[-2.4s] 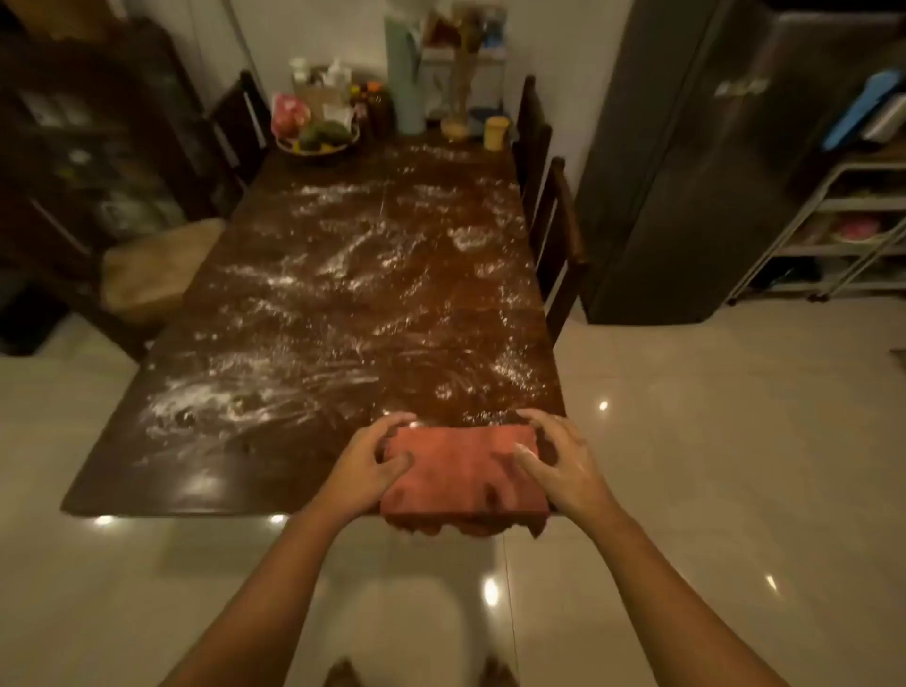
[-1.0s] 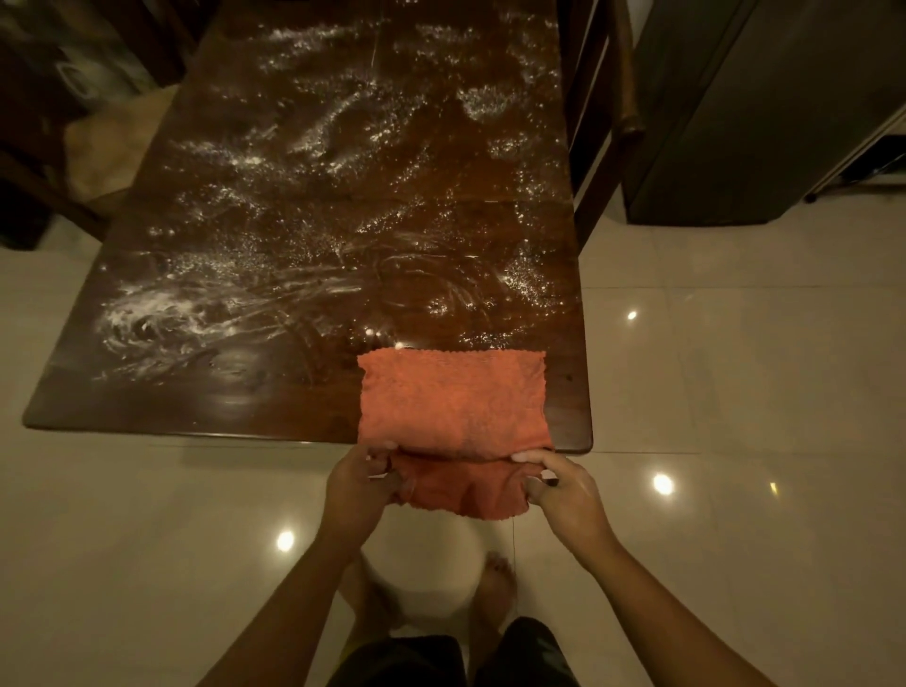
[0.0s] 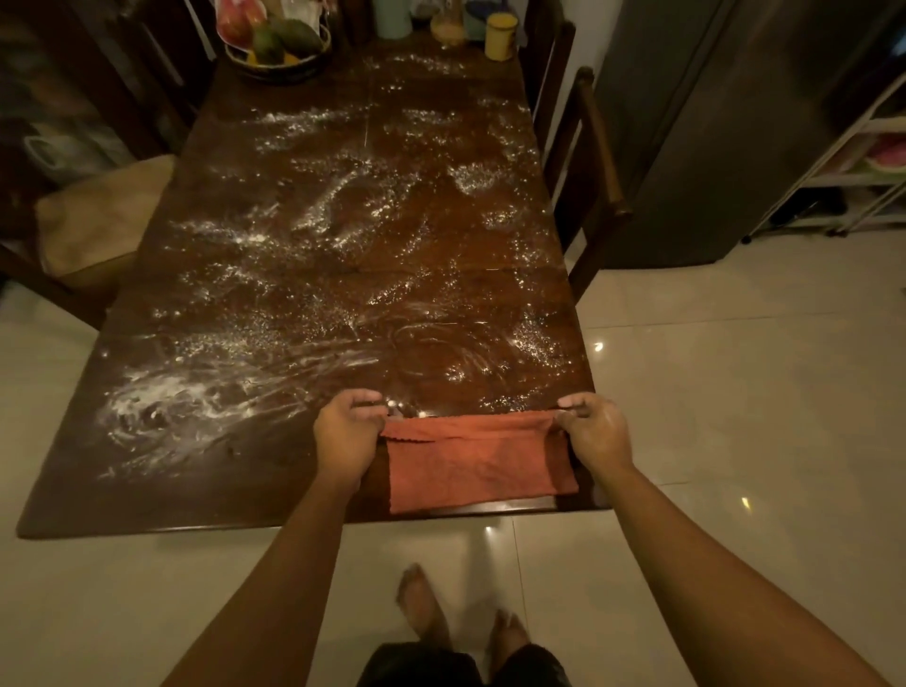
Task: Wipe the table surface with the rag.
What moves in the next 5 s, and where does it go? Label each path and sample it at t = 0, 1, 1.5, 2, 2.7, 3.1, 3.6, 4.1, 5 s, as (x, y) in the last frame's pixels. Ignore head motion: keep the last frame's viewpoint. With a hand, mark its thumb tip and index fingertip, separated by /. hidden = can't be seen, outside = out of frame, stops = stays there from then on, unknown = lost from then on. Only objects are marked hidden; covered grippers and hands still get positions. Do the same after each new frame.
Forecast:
orange-red cleaning rag: (478, 459) (455, 474) (520, 448) (528, 430) (522, 449) (461, 451) (452, 421) (417, 381) (390, 411)
left hand: (381, 423)/(381, 402) (400, 482)/(384, 467) (477, 445)/(471, 449) (551, 455)/(547, 446) (437, 477)/(399, 438) (429, 484)/(392, 436) (359, 473)/(338, 430) (361, 474)/(340, 430) (369, 512)/(312, 429)
right hand: (556, 411)/(559, 406) (397, 443)/(384, 432) (480, 415)/(473, 413) (562, 406)/(547, 410) (524, 469)/(501, 430) (477, 476)/(441, 453) (469, 442)/(432, 412) (419, 406)/(395, 372) (387, 439)/(353, 414)

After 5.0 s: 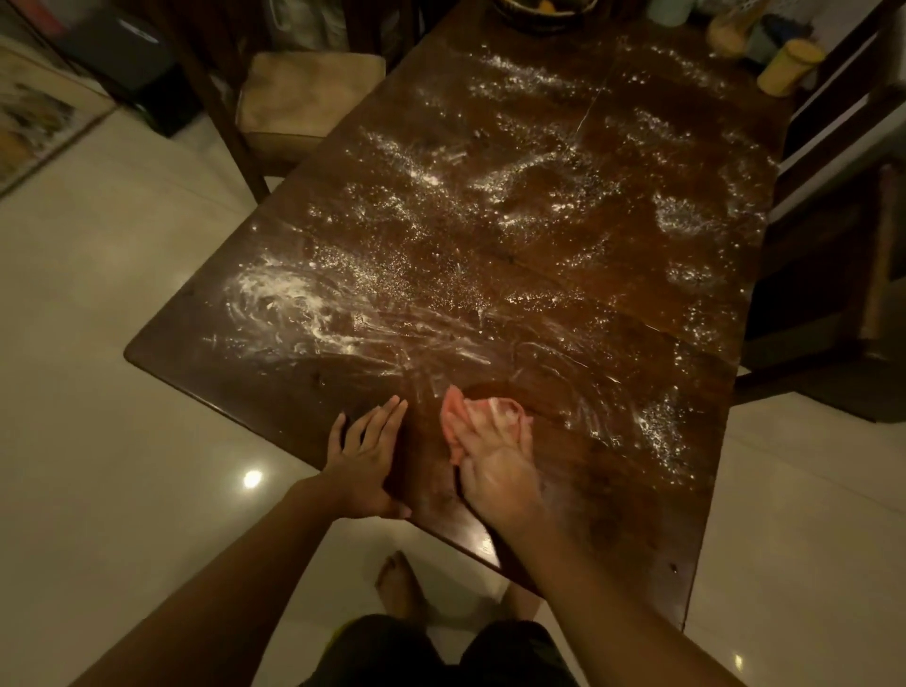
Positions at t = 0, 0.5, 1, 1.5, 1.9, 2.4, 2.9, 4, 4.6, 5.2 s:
orange-red cleaning rag: (481, 426) (559, 512) (636, 504) (657, 478) (606, 461) (538, 479) (518, 476) (493, 382) (490, 346) (426, 361)
left hand: (415, 515)/(398, 400) (430, 503)/(410, 403) (580, 512)/(553, 425) (578, 516)/(555, 425) (586, 514)/(541, 422) (488, 493)/(493, 431) (483, 491)/(486, 423) (384, 446)/(376, 383) (383, 445)/(376, 381) (388, 446)/(367, 375)
right hand: (465, 454)/(444, 409) (568, 549)/(527, 510) (647, 539)/(614, 511) (666, 517)/(639, 476) (599, 497)/(575, 456) (532, 514)/(504, 476) (511, 514)/(490, 475) (488, 409)/(465, 378) (469, 367)/(464, 337) (423, 393)/(398, 372)

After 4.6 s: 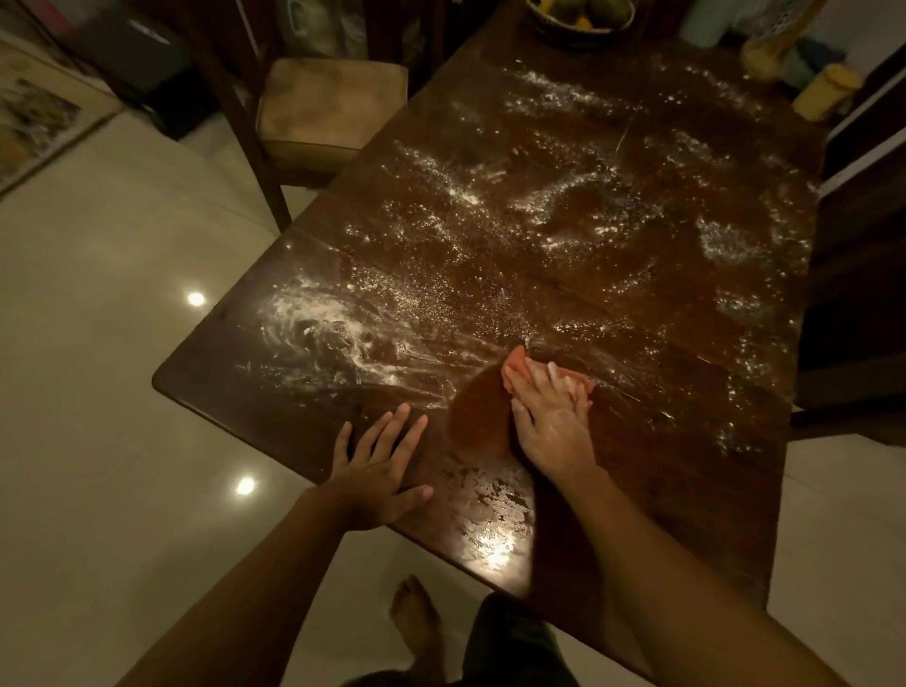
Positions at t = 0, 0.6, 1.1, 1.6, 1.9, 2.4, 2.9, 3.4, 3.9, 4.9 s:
orange-red cleaning rag: (541, 378) (473, 392) (494, 386) (504, 346) (527, 302) (525, 385) (468, 424) (428, 411) (454, 396) (520, 413)
left hand: (431, 484)/(422, 415) (437, 486)/(413, 408) (440, 485)/(414, 408) (440, 485)/(416, 408) (439, 483)/(416, 406) (437, 483)/(410, 403) (356, 463)/(364, 403) (356, 464)/(353, 397) stops
right hand: (520, 400)/(511, 367) (471, 427)/(443, 404) (502, 421)/(470, 405) (506, 372)/(476, 355) (500, 317)/(492, 291) (495, 397)/(493, 367) (432, 440)/(430, 407) (410, 443)/(390, 414) (452, 421)/(424, 400) (505, 434)/(485, 404)

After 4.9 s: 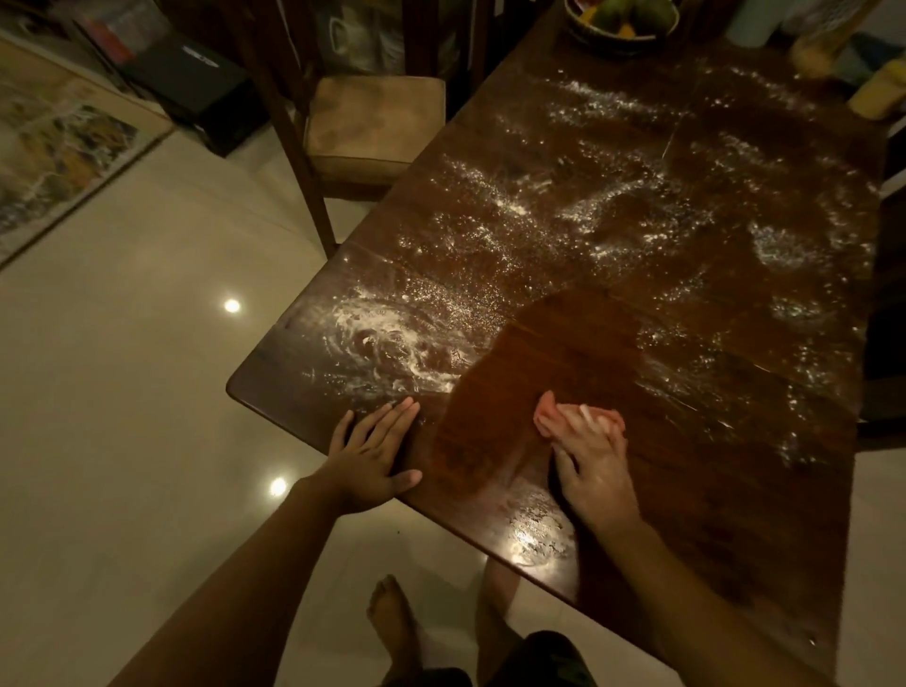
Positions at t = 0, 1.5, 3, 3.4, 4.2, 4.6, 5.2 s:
orange-red cleaning rag: (576, 422) (337, 386) (362, 413) (354, 351) (343, 344) (321, 295) (361, 245)
left hand: (422, 468)/(414, 401) (297, 414)/(281, 349) (382, 446)/(386, 410) (370, 373)/(371, 344) (325, 367)/(363, 348) (329, 292)/(340, 292) (368, 254)/(375, 249)
right hand: (561, 442)/(540, 412) (331, 424)/(305, 402) (468, 427)/(451, 405) (491, 432)/(473, 406) (503, 423)/(501, 391) (432, 438)/(466, 409) (432, 438)/(466, 406)

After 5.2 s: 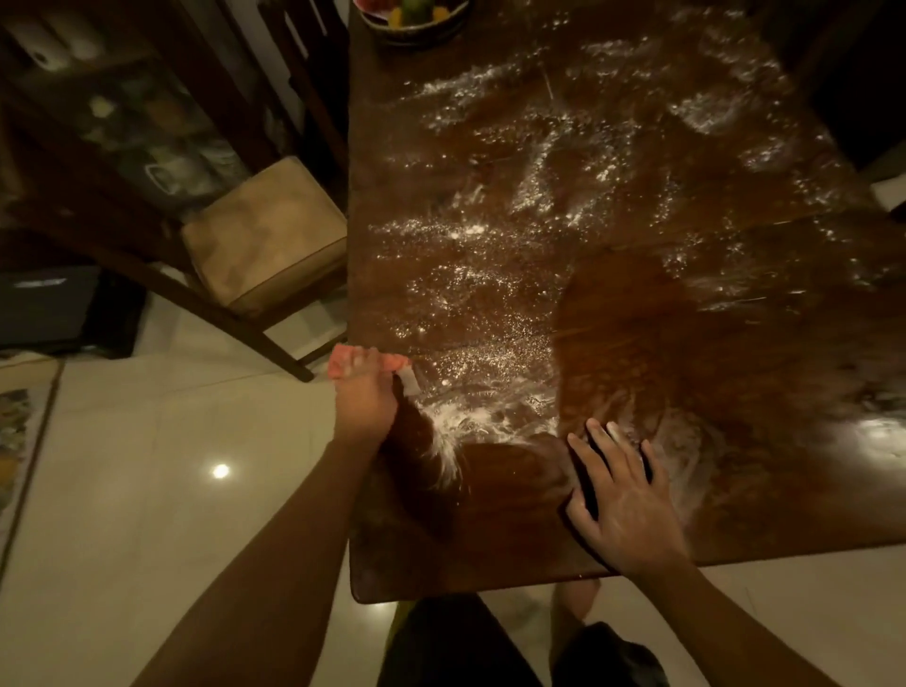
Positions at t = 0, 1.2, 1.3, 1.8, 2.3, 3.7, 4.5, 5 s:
orange-red cleaning rag: (368, 364) (514, 322) (507, 364) (517, 316) (564, 322) (475, 381) (408, 412) (427, 439)
left hand: (383, 368)/(380, 357) (529, 343)/(531, 309) (503, 379)/(528, 358) (525, 341)/(535, 306) (567, 340)/(582, 307) (457, 393)/(489, 387) (389, 432)/(430, 407) (407, 455)/(438, 447)
right hand: (576, 494)/(577, 440) (553, 463)/(574, 428) (553, 464)/(578, 427) (554, 462)/(585, 426) (557, 461)/(583, 425) (566, 461)/(594, 423) stops

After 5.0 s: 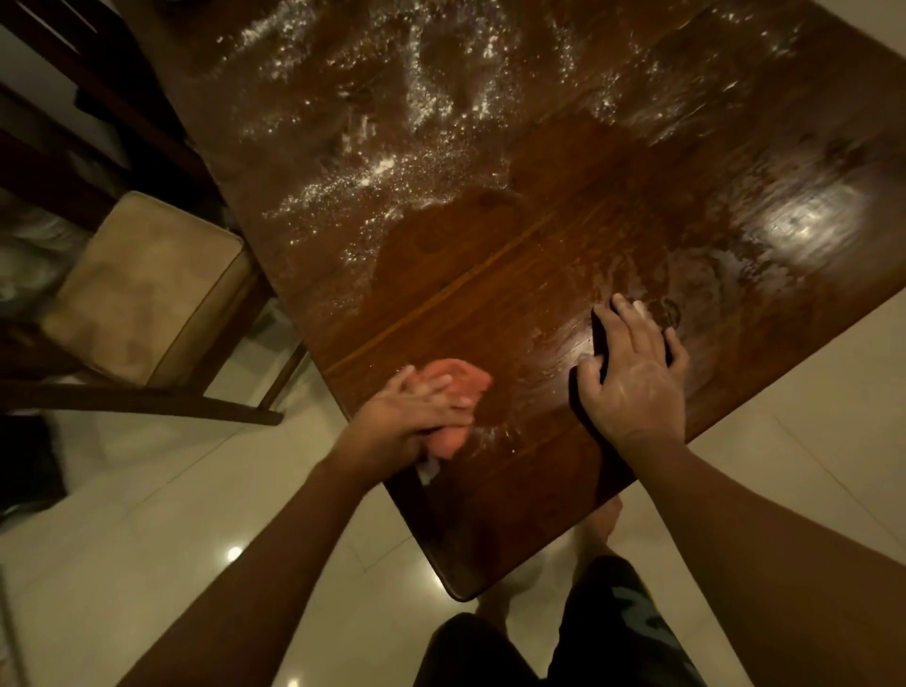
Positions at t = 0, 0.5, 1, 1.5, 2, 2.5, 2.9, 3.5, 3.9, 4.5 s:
orange-red cleaning rag: (447, 405) (468, 453) (527, 446) (504, 480) (486, 379) (469, 341) (458, 514) (447, 485) (462, 329) (600, 279)
left hand: (436, 432)/(464, 407) (477, 483)/(486, 426) (527, 475)/(545, 451) (544, 501)/(528, 439) (510, 402)/(506, 353) (508, 364)/(485, 322) (448, 553)/(466, 537) (432, 510)/(471, 480) (486, 367)/(487, 299) (608, 312)/(625, 292)
right hand: (596, 353)/(605, 305) (588, 364)/(608, 310) (585, 366)/(604, 312) (586, 366)/(604, 312) (586, 367)/(604, 313) (585, 365)/(604, 311) (585, 363)/(602, 311) (573, 371)/(566, 318) (581, 354)/(591, 300) (606, 346)/(627, 305)

